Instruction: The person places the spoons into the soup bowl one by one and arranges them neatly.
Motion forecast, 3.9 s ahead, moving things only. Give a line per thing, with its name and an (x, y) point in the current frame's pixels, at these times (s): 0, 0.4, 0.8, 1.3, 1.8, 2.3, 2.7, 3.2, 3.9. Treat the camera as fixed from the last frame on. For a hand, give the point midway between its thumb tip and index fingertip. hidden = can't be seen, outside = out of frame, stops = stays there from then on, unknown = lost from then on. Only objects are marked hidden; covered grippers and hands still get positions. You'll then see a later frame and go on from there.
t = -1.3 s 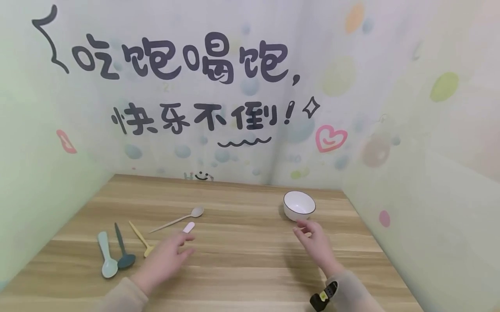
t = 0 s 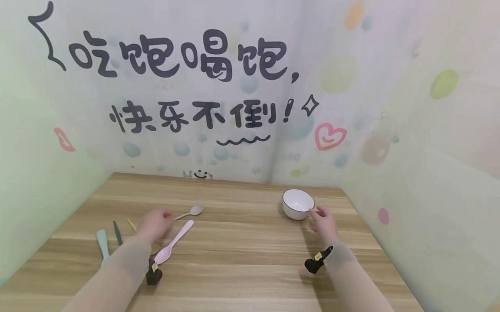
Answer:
white bowl with dark rim: (298, 204) (298, 204) (298, 204) (295, 205) (289, 210) (279, 214) (268, 218) (253, 230) (238, 245)
right hand: (313, 208) (309, 206) (305, 204) (303, 206) (297, 209) (289, 212) (278, 217) (263, 226) (249, 240)

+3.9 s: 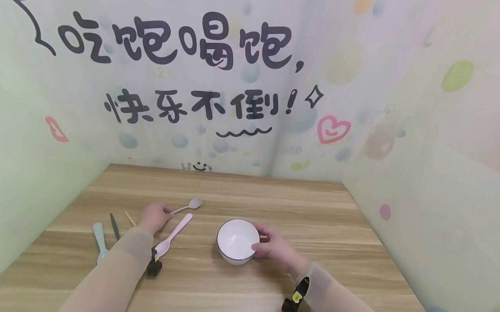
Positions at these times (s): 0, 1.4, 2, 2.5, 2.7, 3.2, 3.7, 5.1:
thin light gray spoon: (177, 211) (176, 211) (175, 207) (184, 204) (191, 209) (203, 223) (213, 231) (223, 234)
left hand: (172, 215) (172, 215) (171, 211) (179, 208) (184, 212) (198, 225) (206, 230) (217, 233)
right hand: (249, 236) (249, 249) (249, 249) unknown

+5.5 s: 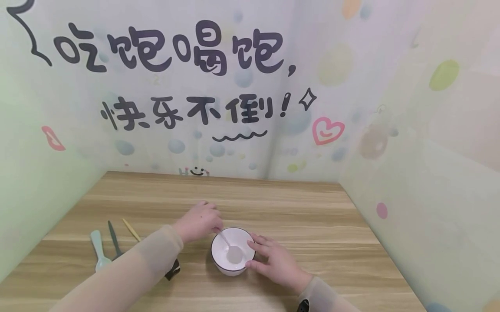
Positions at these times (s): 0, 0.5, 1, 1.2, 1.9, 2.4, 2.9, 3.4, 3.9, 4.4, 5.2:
pink spoon: (169, 243) (169, 243) (169, 243) (169, 243) (169, 243) (169, 243) (169, 243) (169, 243) (176, 239) (183, 242) (176, 250)
left hand: (218, 234) (221, 233) (224, 226) (223, 223) (211, 215) (195, 214) (179, 213) (180, 226) (185, 235) (193, 239) (189, 246)

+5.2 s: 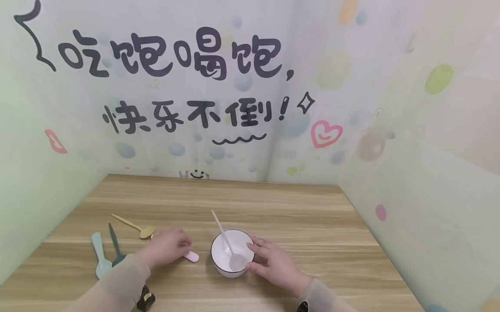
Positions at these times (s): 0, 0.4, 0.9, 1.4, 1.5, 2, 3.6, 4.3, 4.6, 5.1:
pink spoon: (177, 248) (175, 248) (179, 249) (177, 244) (178, 242) (174, 241) (179, 238) (182, 230) (182, 224) (182, 216)
left hand: (188, 248) (185, 249) (186, 255) (179, 251) (178, 248) (175, 244) (177, 242) (180, 235) (179, 230) (178, 221)

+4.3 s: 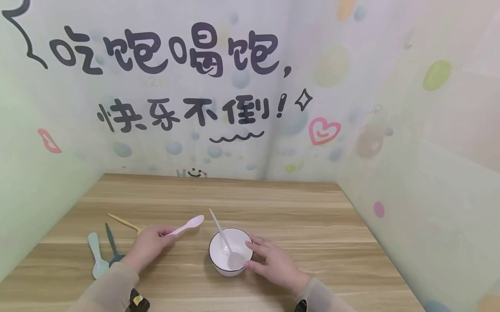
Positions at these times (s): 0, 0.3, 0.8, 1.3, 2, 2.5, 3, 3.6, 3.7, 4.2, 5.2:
pink spoon: (178, 231) (178, 225) (177, 216) (184, 215) (196, 225) (204, 234) (209, 240) (216, 241) (218, 242) (221, 243) (224, 243)
left hand: (177, 234) (176, 230) (175, 220) (182, 220) (193, 229) (199, 236) (205, 241) (212, 242) (213, 242) (217, 243) (219, 236)

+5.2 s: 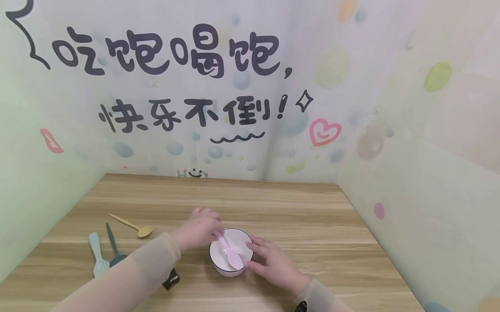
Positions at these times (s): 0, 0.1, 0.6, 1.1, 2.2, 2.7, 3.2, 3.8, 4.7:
yellow spoon: (131, 225) (131, 225) (131, 225) (131, 225) (131, 225) (132, 225) (143, 226) (157, 226) (158, 226)
left hand: (220, 236) (219, 236) (208, 225) (181, 218) (137, 222) (137, 226) (149, 227) (161, 226) (153, 229)

